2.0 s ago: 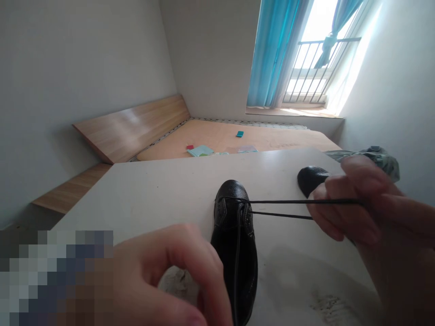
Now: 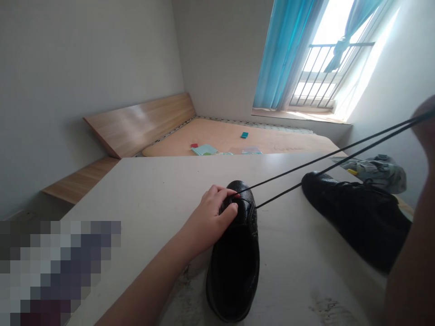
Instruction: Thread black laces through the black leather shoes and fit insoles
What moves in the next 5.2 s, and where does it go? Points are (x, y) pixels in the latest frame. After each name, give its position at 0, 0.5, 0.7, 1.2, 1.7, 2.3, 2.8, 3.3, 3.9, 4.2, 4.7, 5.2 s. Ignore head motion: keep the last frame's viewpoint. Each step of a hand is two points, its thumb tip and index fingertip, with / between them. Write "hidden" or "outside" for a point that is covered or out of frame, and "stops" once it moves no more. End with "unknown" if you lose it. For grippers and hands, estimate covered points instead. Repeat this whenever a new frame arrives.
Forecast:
black leather shoe: (234, 251) (234, 257) (234, 258) (233, 259) (235, 259) (234, 263) (234, 263) (239, 256) (248, 267) (246, 269) (249, 272) (246, 266)
black shoelace: hidden hidden hidden (255, 198) (280, 226) (211, 171) (176, 174) (146, 189) (158, 181) stops
left hand: (235, 204)/(239, 198) (240, 210)/(247, 207) (241, 200)/(242, 206) (232, 189)/(239, 196) (247, 218)/(260, 220) (238, 190)/(233, 168) (183, 171)/(186, 171) (188, 178)/(181, 163) (231, 243)/(233, 233) (234, 225)/(235, 222) (231, 217)/(231, 194) (228, 219)/(244, 218)

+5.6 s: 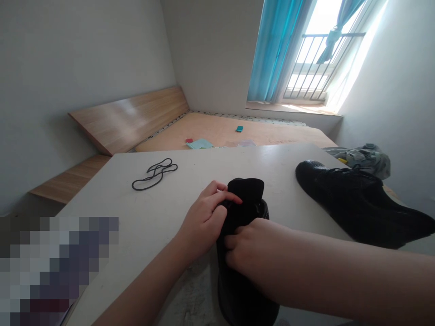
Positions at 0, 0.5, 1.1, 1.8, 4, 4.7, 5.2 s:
black leather shoe: (245, 249) (245, 254) (246, 255) (244, 257) (213, 212) (164, 169) (164, 166)
black insole: hidden hidden hidden (276, 224) (129, 187) stops
left hand: (221, 207)/(241, 205) (220, 207)/(240, 205) (219, 207)/(238, 205) (227, 207)/(238, 206) (211, 262)/(229, 227) (163, 203)/(165, 170) (168, 193)/(166, 169)
right hand: (246, 280)/(243, 275) (252, 283)/(238, 268) (253, 273)/(243, 263) (264, 214)/(259, 224) (216, 269)/(209, 247) (163, 208)/(160, 180) (360, 212)/(362, 188)

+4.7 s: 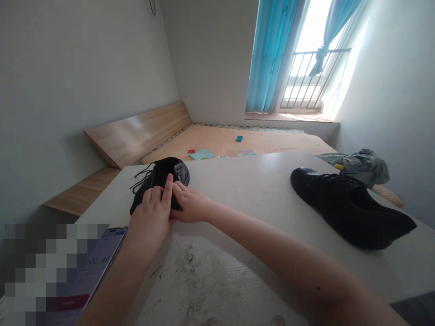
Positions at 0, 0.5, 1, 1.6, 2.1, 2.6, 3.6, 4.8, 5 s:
black leather shoe: (350, 208) (341, 204) (300, 214) (237, 229) (241, 245) (243, 250) (246, 247) (244, 242) (243, 229)
black shoelace: (333, 177) (333, 177) (333, 177) (333, 177) (333, 177) (303, 177) (257, 176) (244, 192) (247, 193)
left hand: (168, 210)/(171, 180) (173, 201)/(172, 179) (176, 198)/(172, 179) (176, 198)/(171, 177) (226, 214)/(230, 196) (250, 220)/(242, 215) (245, 204)/(241, 204) (252, 191)/(243, 208) (242, 158)/(221, 196)
right hand: (169, 214)/(167, 189) (345, 214)/(346, 192) unknown

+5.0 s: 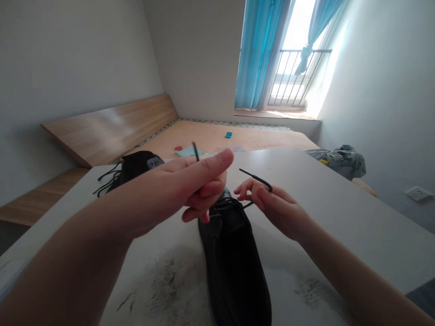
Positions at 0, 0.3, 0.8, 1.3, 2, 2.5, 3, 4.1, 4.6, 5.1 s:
black shoelace: (238, 197) (237, 215) (227, 209) (235, 197) (240, 203) (256, 196) (231, 202) (259, 183) (238, 158) (166, 123)
left hand: (231, 154)/(203, 209) (227, 173)/(230, 217) (225, 207)/(219, 217) (237, 173)/(237, 193) (219, 206)/(210, 220) (222, 204)/(217, 212) (240, 179)/(222, 199) (226, 198)/(218, 206) (226, 140)/(246, 156) (128, 81)/(184, 82)
right hand: (259, 189)/(261, 211) outside/(341, 258) (234, 204)/(230, 207) (237, 201)/(239, 208) (262, 183)/(267, 209) (294, 178)/(286, 204) (237, 200)/(235, 204) (305, 161)/(296, 169) (240, 197)/(230, 192) (242, 211)/(227, 200)

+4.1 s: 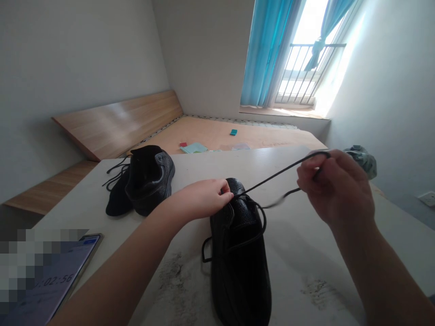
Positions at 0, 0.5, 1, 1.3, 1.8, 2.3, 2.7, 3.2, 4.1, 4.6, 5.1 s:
black leather shoe: (240, 254) (241, 255) (241, 256) (241, 255) (244, 250) (244, 250) (255, 239) stops
black shoelace: (268, 181) (250, 155) (184, 115) (205, 139) (221, 157) (222, 157) (223, 179) (227, 162) (213, 151) hidden hidden
left hand: (234, 195)/(226, 203) (242, 134)/(260, 153) (151, 67)/(207, 70) unknown
right hand: (323, 159)/(312, 167) (249, 194)/(239, 189) (253, 208)/(238, 197) (227, 193)/(227, 209) (225, 164)/(220, 167) (235, 164)/(240, 176) (220, 163)/(226, 175) (230, 138)/(232, 156) (221, 156)/(211, 159) (216, 185)/(197, 169) (254, 213)/(232, 196)

